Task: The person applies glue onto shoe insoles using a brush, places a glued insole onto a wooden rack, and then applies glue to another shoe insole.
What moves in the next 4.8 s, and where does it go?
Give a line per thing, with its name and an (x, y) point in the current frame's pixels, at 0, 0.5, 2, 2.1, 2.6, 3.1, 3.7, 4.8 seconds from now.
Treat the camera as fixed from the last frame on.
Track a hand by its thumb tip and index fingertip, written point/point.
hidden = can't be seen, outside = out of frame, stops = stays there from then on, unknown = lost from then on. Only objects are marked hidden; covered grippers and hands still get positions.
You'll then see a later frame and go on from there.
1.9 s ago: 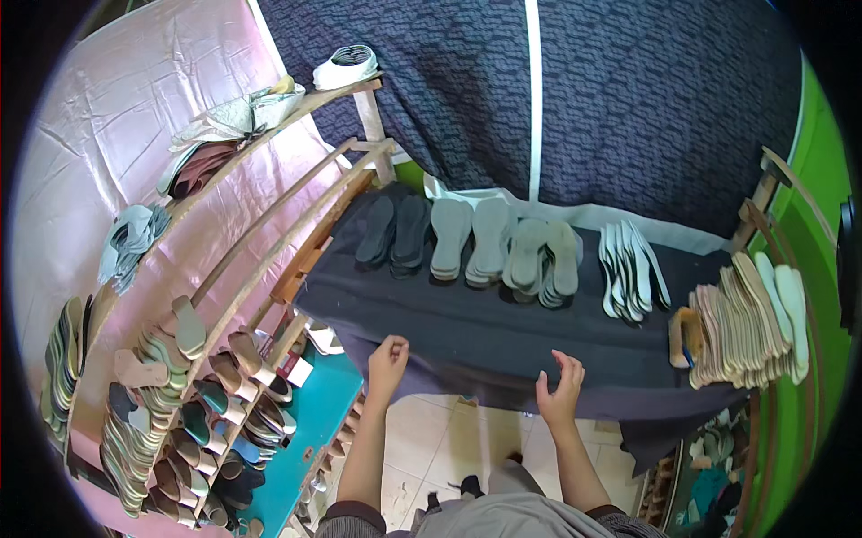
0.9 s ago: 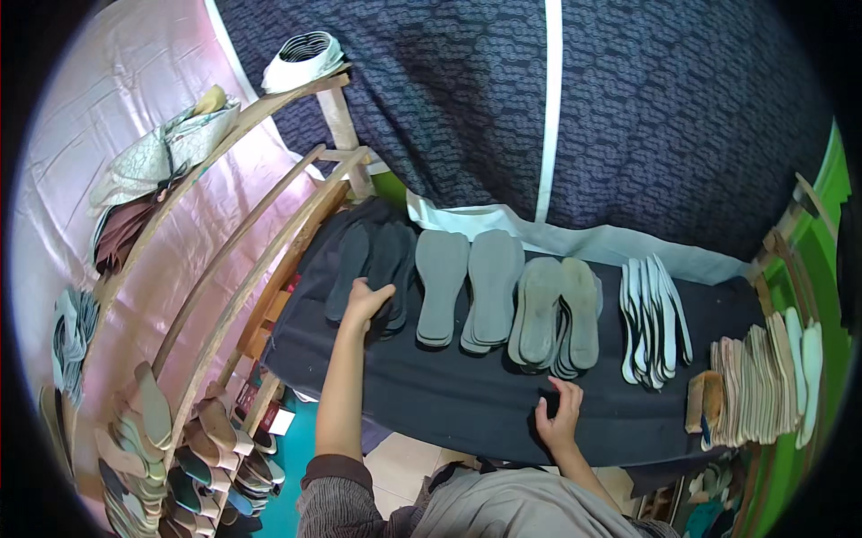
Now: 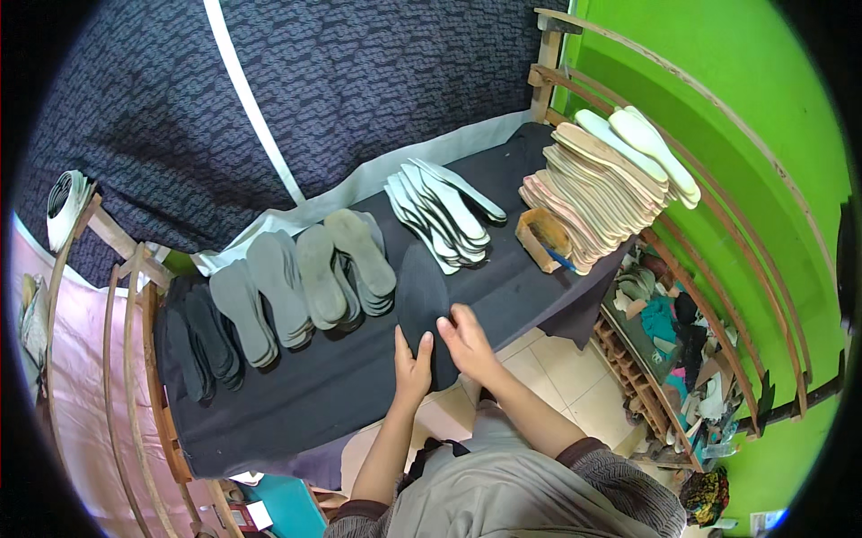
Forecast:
black shoe insole: (424, 312) (435, 287) (457, 293) (458, 291) (454, 295) (456, 290) (455, 291) (454, 297)
blue-handled glue brush: (558, 256) (553, 266) (486, 306) (489, 285) (480, 249) (470, 313) (462, 299) (468, 280)
left hand: (427, 333)/(415, 317) (417, 289)/(447, 274) (419, 297)/(436, 274) (423, 296)/(442, 274) (416, 303)/(443, 277) (413, 305)/(436, 283) stops
right hand: (440, 322)/(440, 314) (551, 285)/(559, 258) (491, 322)/(485, 303) (494, 299)/(490, 282) (487, 263)/(480, 247) (491, 325)/(473, 322) (477, 313)/(462, 301) (483, 292)/(469, 275)

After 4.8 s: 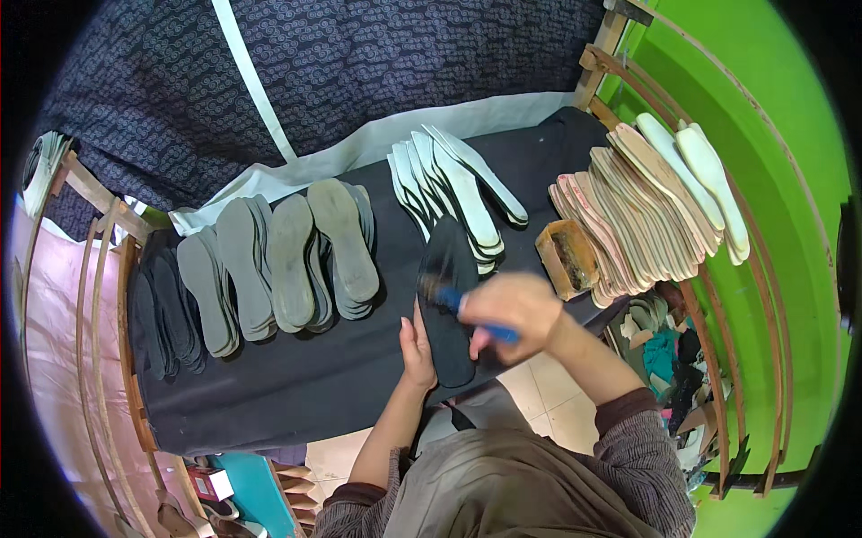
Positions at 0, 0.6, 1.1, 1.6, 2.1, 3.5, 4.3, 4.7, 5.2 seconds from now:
blue-handled glue brush: (467, 309) (449, 326) (460, 263) (455, 282) (475, 250) (491, 266) (484, 273) (483, 280) (474, 295)
left hand: (395, 317)/(432, 289) (386, 322)/(420, 299) (396, 319)/(434, 288) (394, 320)/(436, 293) (398, 322)/(446, 301) (395, 320)/(438, 293) stops
right hand: (484, 332)/(470, 313) (462, 337)/(447, 330) (464, 286)/(457, 268) (466, 303)/(455, 287) (478, 269)/(477, 254) (485, 281)/(489, 261) (491, 298)/(488, 279) (485, 298)/(485, 283) (486, 317)/(475, 299)

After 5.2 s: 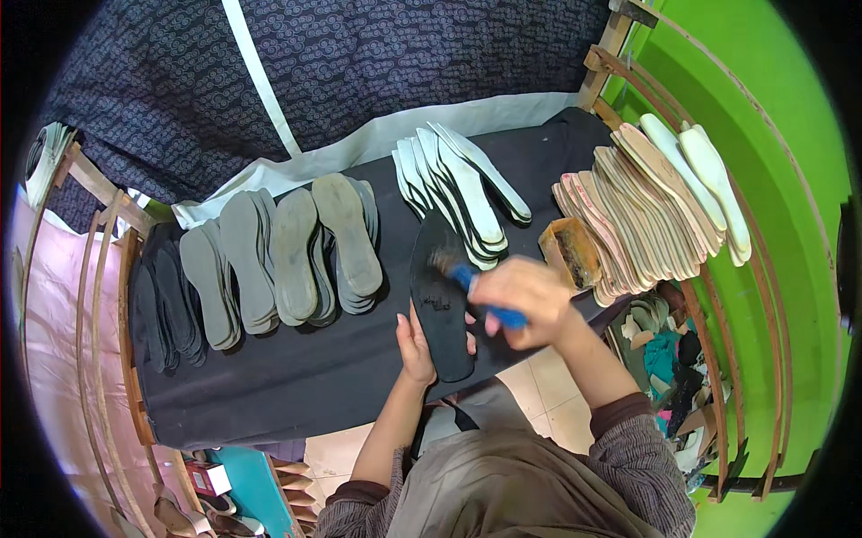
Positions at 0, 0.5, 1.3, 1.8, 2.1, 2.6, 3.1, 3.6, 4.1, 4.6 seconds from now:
blue-handled glue brush: (478, 289) (488, 276) (498, 293) (511, 299) (506, 313) (509, 279) (494, 273) (481, 337) (483, 344) (467, 330)
left hand: (395, 313)/(435, 289) (392, 312)/(445, 295) (392, 314)/(438, 293) (394, 314)/(440, 294) (391, 312)/(439, 296) (394, 311)/(440, 294) (396, 311)/(441, 295) (397, 307)/(453, 301) (401, 307)/(450, 306) (400, 311)/(432, 295)
right hand: (489, 312)/(479, 293) (488, 286)/(492, 270) (507, 302)/(504, 287) (522, 312)/(518, 294) (513, 325)/(509, 307) (521, 284)/(513, 275) (505, 292)/(500, 277) (481, 349)/(479, 331) (485, 360)/(483, 345) (476, 348)/(472, 331)

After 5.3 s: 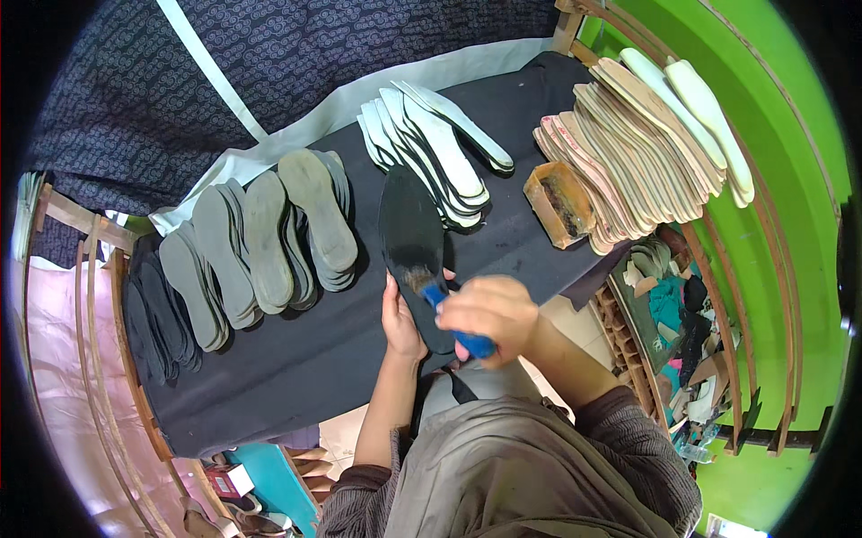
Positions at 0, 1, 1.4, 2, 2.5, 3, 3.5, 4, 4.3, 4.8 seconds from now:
black shoe insole: (415, 256) (417, 253) (423, 255) (414, 257) (416, 256) (409, 256) (397, 259) (393, 258) (400, 255) (406, 261)
blue-handled glue brush: (448, 312) (429, 296) (444, 317) (455, 329) (450, 315) (457, 327) (459, 347) (451, 343) (436, 319) (460, 286)
left hand: (388, 276)/(421, 257) (362, 284)/(403, 256) (367, 283)/(425, 251) (354, 290)/(418, 250) (355, 289)/(414, 251) (354, 291)/(410, 253) (351, 290)/(404, 252) (351, 292)/(401, 251) (348, 292)/(399, 251) (367, 278)/(414, 251)
right hand: (464, 330)/(446, 319) (423, 318)/(428, 295) (440, 338)/(441, 317) (454, 341)/(452, 325) (449, 335)/(449, 316) (449, 337)/(456, 319) (453, 358)/(458, 341) (447, 359)/(446, 341) (446, 348)/(436, 326) (467, 303)/(461, 288)

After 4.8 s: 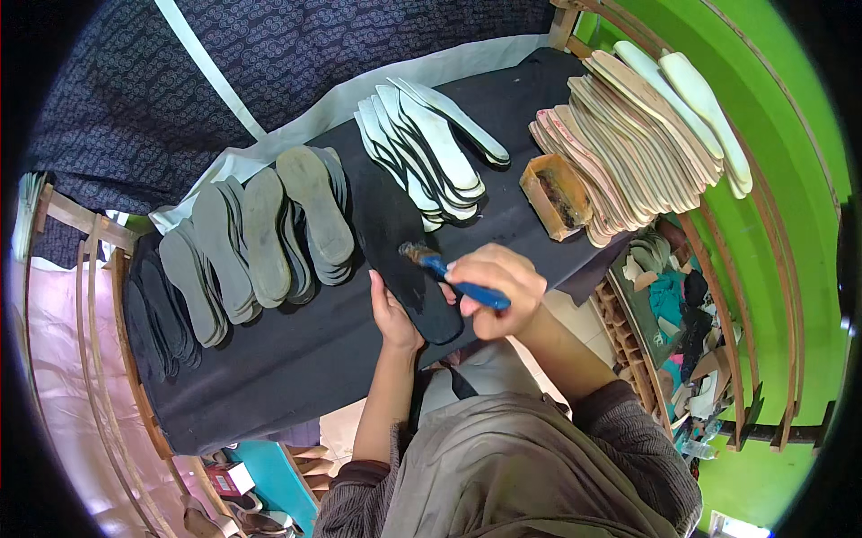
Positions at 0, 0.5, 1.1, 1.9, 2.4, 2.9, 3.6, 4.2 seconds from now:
blue-handled glue brush: (454, 276) (461, 265) (462, 304) (451, 286) (443, 326) (442, 322) (455, 338) (459, 340)
right hand: (461, 293)/(454, 277) (461, 292)/(460, 272) (462, 321)/(461, 302) (456, 300)/(452, 286) (452, 347)/(443, 331) (450, 339)/(445, 325) (454, 344)/(456, 329) (459, 341)/(463, 328)

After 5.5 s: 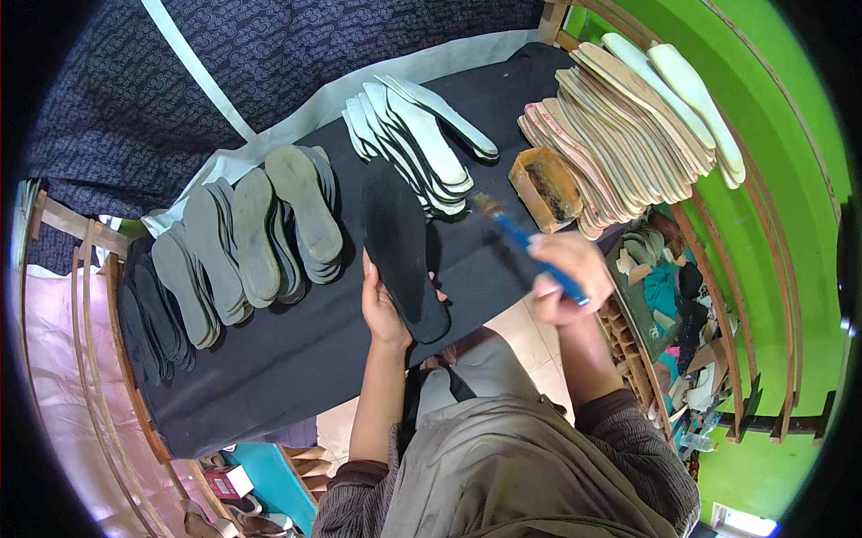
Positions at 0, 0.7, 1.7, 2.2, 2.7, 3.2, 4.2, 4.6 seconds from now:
blue-handled glue brush: (529, 249) (569, 190) (455, 310) (460, 298) (458, 297) (457, 291) (439, 316) (437, 320)
left hand: (373, 266)/(384, 235) (370, 262)/(388, 234) (370, 266)/(365, 231) (360, 264)/(360, 234) (368, 263)/(367, 228) (367, 264)/(365, 232) (369, 272)/(388, 236) (369, 274)/(365, 236)
right hand: (533, 269)/(539, 247) (572, 189)/(576, 182) (455, 334)/(456, 311) (461, 323)/(459, 303) (460, 323)/(461, 301) (463, 317)/(458, 300) (469, 335)/(445, 329) (461, 340)/(442, 332)

